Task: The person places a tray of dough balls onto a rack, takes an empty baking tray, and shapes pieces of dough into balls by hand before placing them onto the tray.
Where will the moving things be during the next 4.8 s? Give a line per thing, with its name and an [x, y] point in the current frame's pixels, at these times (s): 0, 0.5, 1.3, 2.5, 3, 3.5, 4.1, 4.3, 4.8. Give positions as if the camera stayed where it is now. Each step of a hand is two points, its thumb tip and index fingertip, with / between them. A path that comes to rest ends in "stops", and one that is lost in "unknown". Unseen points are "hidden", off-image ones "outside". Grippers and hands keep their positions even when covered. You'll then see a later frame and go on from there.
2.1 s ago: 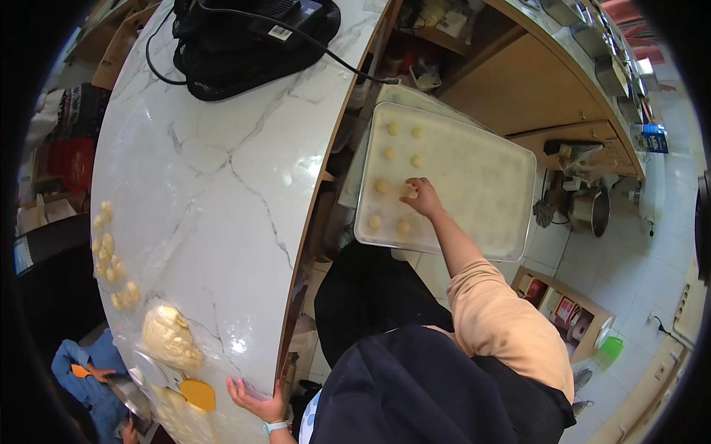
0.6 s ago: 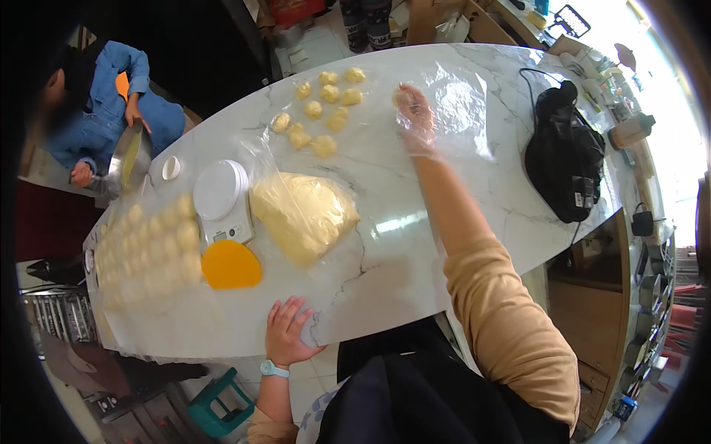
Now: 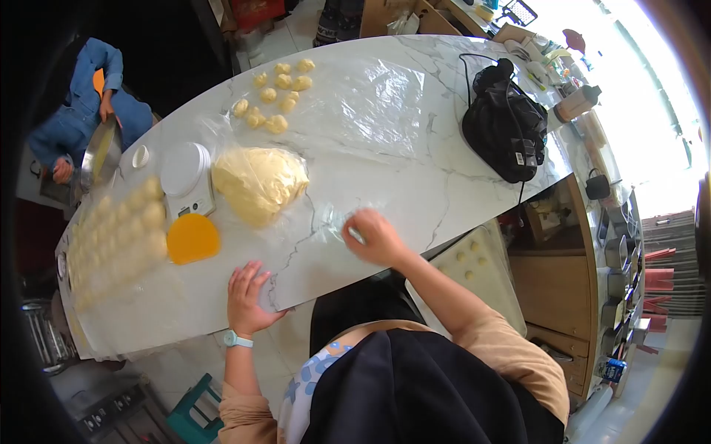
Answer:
dough ball: [357, 232] [400, 226] [393, 195] [388, 221] [467, 309] [443, 322] hidden hidden hidden
dough ball: [277, 123] [277, 123] [277, 123] [277, 123] [277, 123] [277, 123] [277, 123] [269, 125] [377, 242]
right hand: [347, 237]/[348, 231] [386, 224]/[388, 222] [383, 196]/[385, 195] [387, 233]/[395, 203] [463, 308]/[465, 304] [442, 325]/[450, 319] [309, 156]/[309, 134] [274, 131]/[268, 114] [374, 252]/[368, 241]

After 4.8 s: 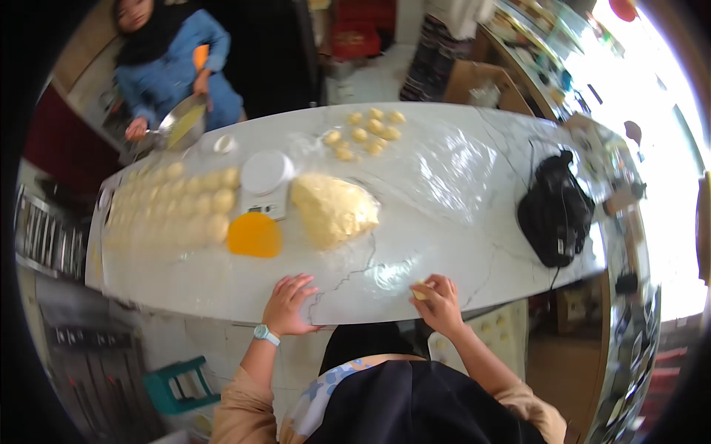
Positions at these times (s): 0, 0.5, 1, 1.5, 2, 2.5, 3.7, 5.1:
dough ball: [420, 292] [433, 255] [415, 250] [419, 283] [444, 277] [442, 250] [428, 271] [480, 372]
right hand: [416, 300]/[414, 288] [424, 249]/[425, 246] [409, 250]/[411, 247] [411, 278]/[413, 276] [434, 272]/[436, 270] [435, 245]/[436, 246] [429, 278]/[436, 254] [477, 371]/[483, 371]

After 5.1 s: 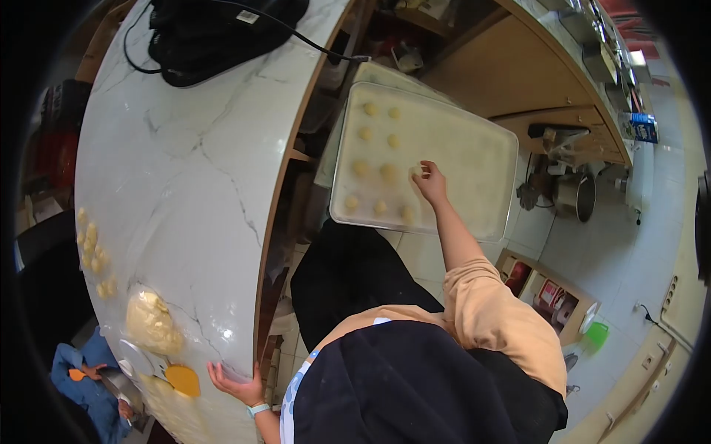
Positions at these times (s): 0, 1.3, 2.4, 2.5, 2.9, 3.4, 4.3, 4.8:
dough ball: [417, 171] hidden hidden [414, 181] [414, 178] [184, 286] [202, 275] [185, 249]
small dough piece: hidden [110, 271] [195, 260] [195, 260] [195, 260] hidden hidden hidden
clear plastic sheet: hidden [110, 223] hidden hidden hidden [115, 208] stops
right hand: [413, 175]/[420, 164] [115, 284]/[108, 278] [397, 138]/[399, 134] [427, 164]/[432, 160] [409, 182]/[415, 170] [201, 284]/[180, 279] [203, 277]/[200, 272] [184, 254]/[181, 252]

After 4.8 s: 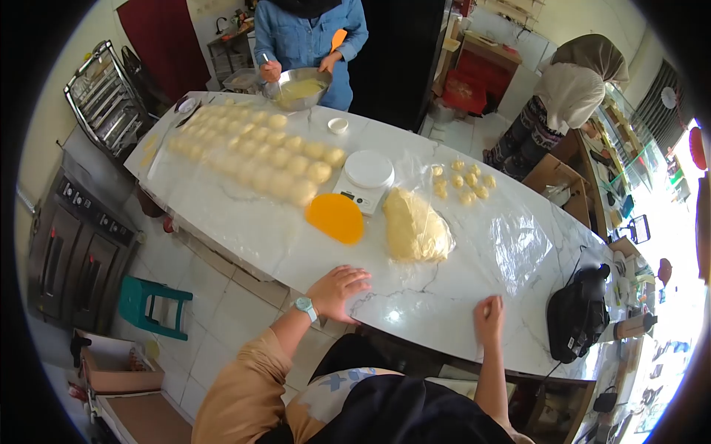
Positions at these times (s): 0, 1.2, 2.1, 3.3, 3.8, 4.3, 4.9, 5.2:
dough ball: [487, 311] [484, 320] [480, 315] [443, 430] hidden hidden hidden hidden
dough ball: [467, 199] [467, 199] [467, 199] [467, 199] [467, 199] [474, 216] [449, 322] [462, 296]
right hand: [477, 304]/[480, 303] [477, 309]/[479, 309] [473, 320]/[486, 306] [445, 430]/[453, 436] [460, 271]/[470, 256] [477, 220]/[479, 213] [444, 319]/[449, 317] [458, 296]/[461, 293]

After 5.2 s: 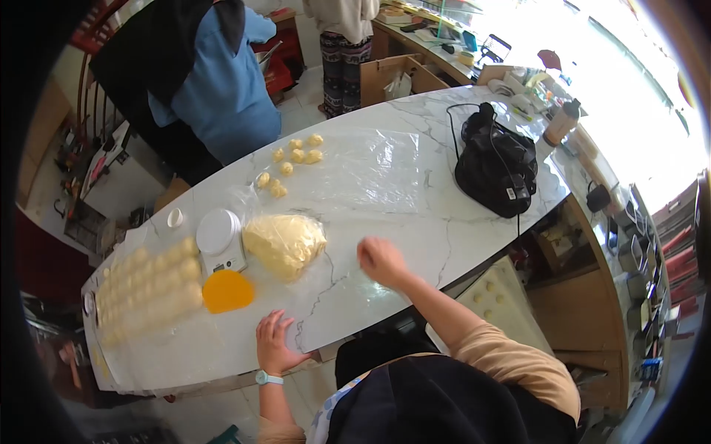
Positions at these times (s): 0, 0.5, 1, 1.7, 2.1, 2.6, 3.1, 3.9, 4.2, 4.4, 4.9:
dough ball: [368, 256] [395, 274] [396, 236] [394, 263] [388, 274] [390, 262] [480, 331] hidden hidden hidden hidden
dough ball: [277, 189] [277, 189] [277, 189] [277, 189] [277, 189] [277, 189] [277, 189] [277, 189] [277, 189] [277, 189] [314, 213]
right hand: [364, 260]/[364, 255] [387, 271]/[387, 268] [388, 241]/[390, 238] [398, 272]/[393, 251] [382, 278]/[380, 272] [394, 274]/[395, 248] [482, 333]/[479, 325] [490, 275]/[490, 268] [345, 231]/[337, 213] [294, 201]/[290, 184] [316, 210]/[312, 206]

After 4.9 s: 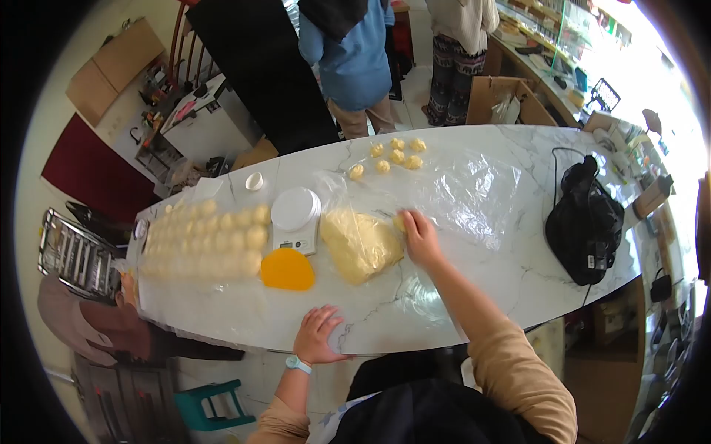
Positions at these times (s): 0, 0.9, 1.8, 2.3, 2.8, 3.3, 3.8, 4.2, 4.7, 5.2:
dough ball: [400, 222] [459, 265] [462, 305] [486, 293] [473, 299] [540, 388] [565, 369] hidden hidden hidden
dough ball: [413, 162] [413, 162] [413, 162] [413, 162] [413, 162] [413, 162] [413, 162] [413, 162] [421, 195] [408, 320]
clear plastic sheet: [439, 191] [439, 191] [439, 191] [439, 191] [439, 191] [439, 191] [439, 191] [439, 191] [426, 182] [421, 188]
left hand: [352, 353]/[342, 320] [351, 355]/[342, 322] [350, 350]/[341, 318] [348, 351]/[340, 319] [349, 351]/[342, 318] [358, 336]/[354, 329] [343, 349]/[339, 315] [351, 352]/[343, 320] [348, 350]/[338, 319] [349, 353]/[337, 318]
right hand: [403, 221]/[400, 215] [453, 262]/[456, 257] [452, 309]/[456, 305] [478, 288]/[481, 286] [466, 313]/[476, 285] [542, 385]/[543, 385] [576, 372]/[569, 372] [424, 265]/[425, 238] [421, 193]/[429, 183] [403, 319]/[406, 317]

